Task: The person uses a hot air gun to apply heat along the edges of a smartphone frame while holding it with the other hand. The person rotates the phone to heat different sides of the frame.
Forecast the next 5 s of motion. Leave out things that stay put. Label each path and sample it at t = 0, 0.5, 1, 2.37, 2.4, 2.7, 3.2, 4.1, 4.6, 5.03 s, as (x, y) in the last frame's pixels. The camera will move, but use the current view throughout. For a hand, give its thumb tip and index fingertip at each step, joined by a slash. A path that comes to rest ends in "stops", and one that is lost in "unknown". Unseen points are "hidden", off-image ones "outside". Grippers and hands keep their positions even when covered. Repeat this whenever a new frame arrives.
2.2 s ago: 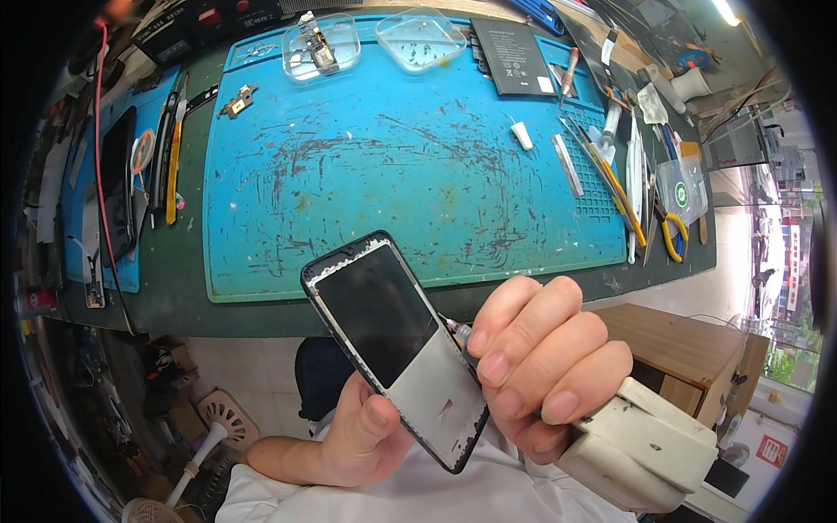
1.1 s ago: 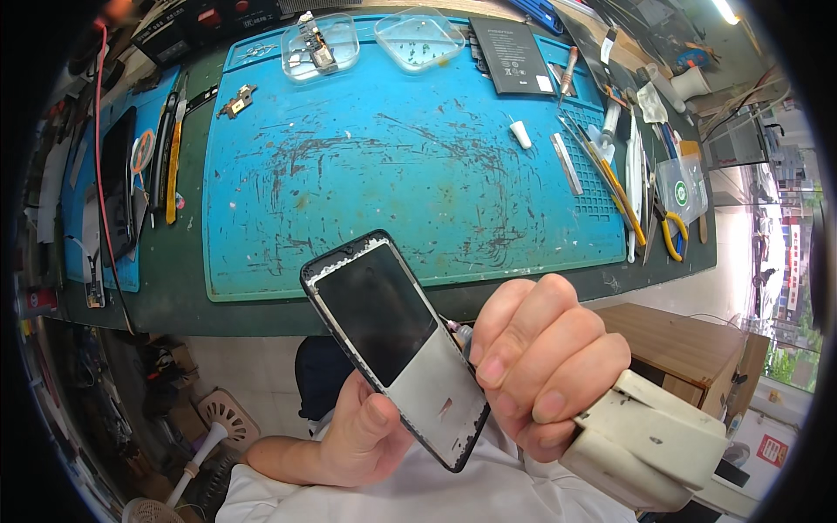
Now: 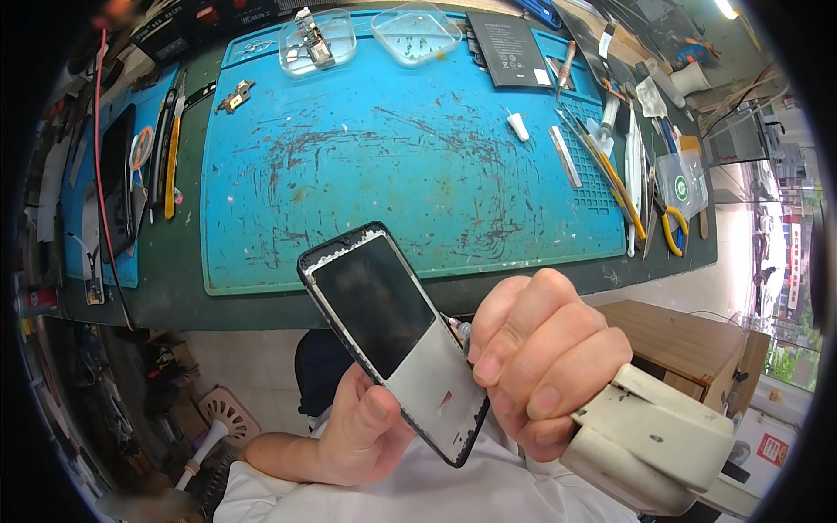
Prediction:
smartphone frame: (395, 341) (396, 343) (397, 341) (359, 295) stops
beige glue dispenser gun with black cartridge: (623, 429) (623, 430) (625, 426) (723, 366) (717, 378) (709, 386) (704, 381) (701, 389) stops
left hand: (369, 401)/(450, 333) (371, 398)/(450, 332) (373, 398)/(446, 329) (319, 362)/(377, 224) (317, 363)/(377, 227) (319, 366)/(379, 226) (320, 368)/(386, 230) stops
right hand: (520, 452)/(538, 404) (525, 454)/(538, 406) (526, 443)/(538, 403) (657, 428)/(688, 339) (650, 421)/(675, 343) (621, 436)/(637, 375) (611, 435)/(624, 371) (600, 438)/(613, 376) (610, 444)/(612, 368) (609, 449)/(603, 375)

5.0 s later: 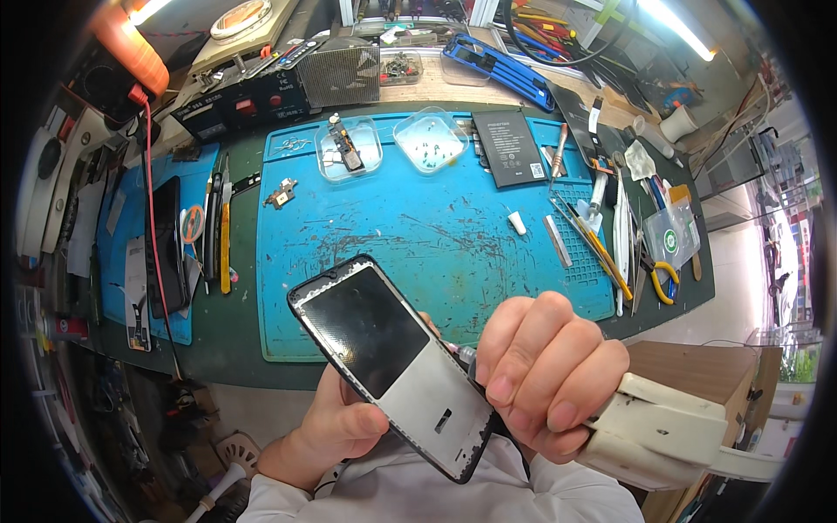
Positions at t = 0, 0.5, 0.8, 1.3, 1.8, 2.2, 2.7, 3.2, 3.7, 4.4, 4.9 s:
right hand: (561, 463)/(558, 417) (551, 454)/(553, 422) (547, 453)/(556, 418) (564, 450)/(562, 419) (563, 452)/(560, 417) (558, 451)/(560, 417) (557, 449)/(561, 415) (558, 452)/(559, 416) (562, 446)/(565, 412) (570, 444)/(571, 416) (569, 446)/(567, 419)

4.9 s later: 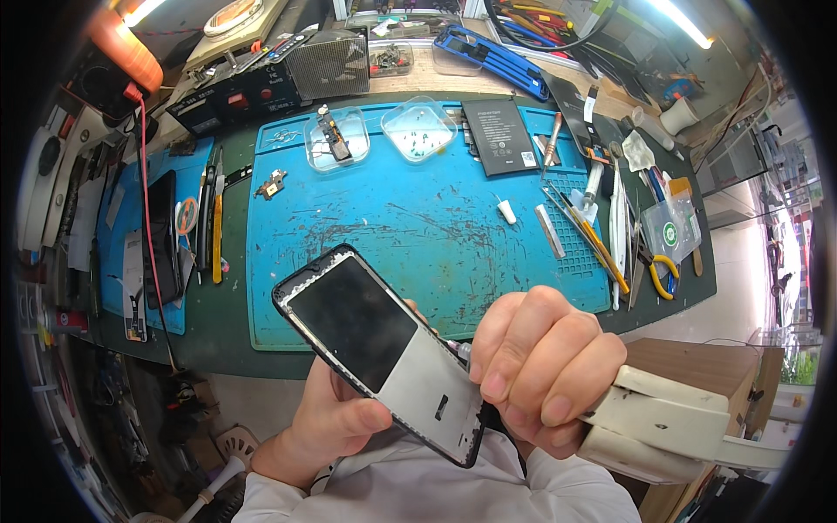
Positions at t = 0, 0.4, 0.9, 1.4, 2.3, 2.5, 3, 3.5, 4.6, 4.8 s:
right hand: (548, 445)/(547, 415) (542, 444)/(548, 416) (540, 450)/(547, 417) (533, 453)/(548, 417) (530, 441)/(546, 415) (543, 447)/(556, 421) (539, 449)/(554, 422) (538, 448)/(550, 421) (519, 435)/(550, 420) (514, 429)/(549, 420)

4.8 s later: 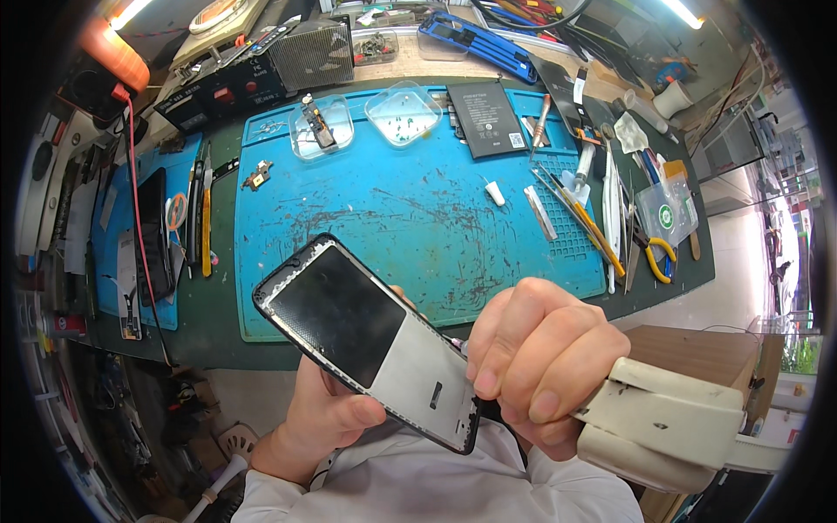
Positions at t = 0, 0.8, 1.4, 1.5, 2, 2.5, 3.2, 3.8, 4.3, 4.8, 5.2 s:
smartphone frame: (374, 343) (373, 343) (373, 343) (374, 342) (372, 343) (371, 343) (367, 343) (368, 343) (355, 353) (337, 308) (336, 319)
beige glue dispenser gun with black cartridge: (630, 418) (631, 420) (632, 421) (632, 421) (632, 423) (635, 426) (636, 429) (637, 428) (647, 399) (644, 378) (646, 373)
left hand: (378, 410)/(382, 286) (377, 410)/(382, 286) (378, 410)/(380, 286) (380, 410)/(381, 285) (380, 409)/(383, 288) (371, 406)/(382, 286) (366, 406)/(376, 281) (365, 404)/(373, 281) (360, 426)/(358, 276) (332, 363)/(333, 248) (313, 338)/(325, 300)

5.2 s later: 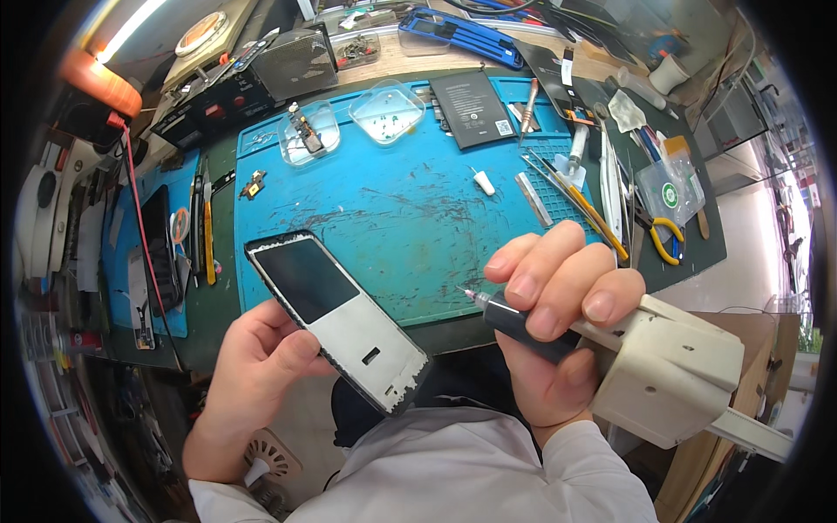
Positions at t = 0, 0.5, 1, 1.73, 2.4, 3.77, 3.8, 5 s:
smartphone frame: (336, 318) (350, 305) stops
beige glue dispenser gun with black cartridge: (638, 363) (614, 375) (560, 398) (541, 397) (525, 395) (534, 393) (534, 391) (504, 408)
left hand: (310, 336)/(325, 299) (327, 379)/(321, 339) (363, 354)/(377, 345) (368, 355)/(384, 353) (373, 357)/(387, 350) stops
right hand: (579, 393)/(593, 309) (556, 408)/(577, 325) (498, 415)/(500, 369) unknown

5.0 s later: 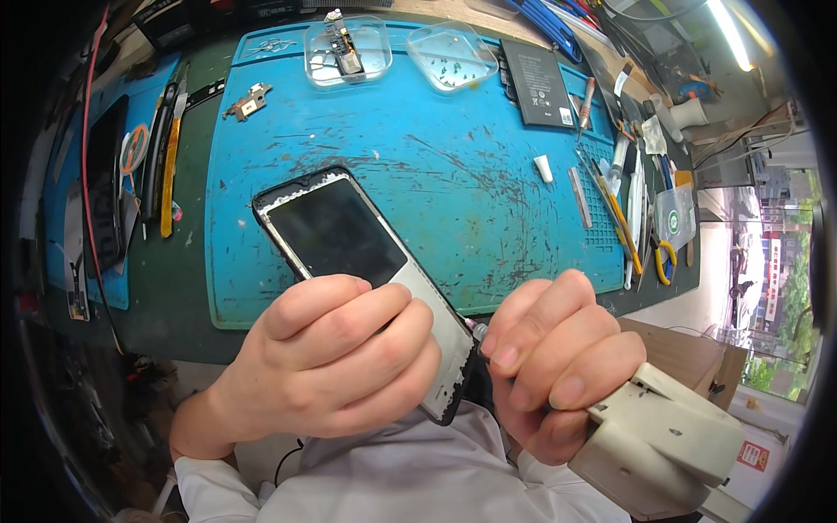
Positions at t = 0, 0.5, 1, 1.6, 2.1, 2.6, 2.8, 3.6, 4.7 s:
right hand: (507, 428)/(538, 410) (499, 414)/(542, 406) (496, 403)/(545, 404) (504, 421)/(545, 411) (508, 423)/(552, 406) (543, 439)/(558, 400) (543, 442)/(559, 403) (545, 432)/(563, 403) (549, 437)/(564, 403)

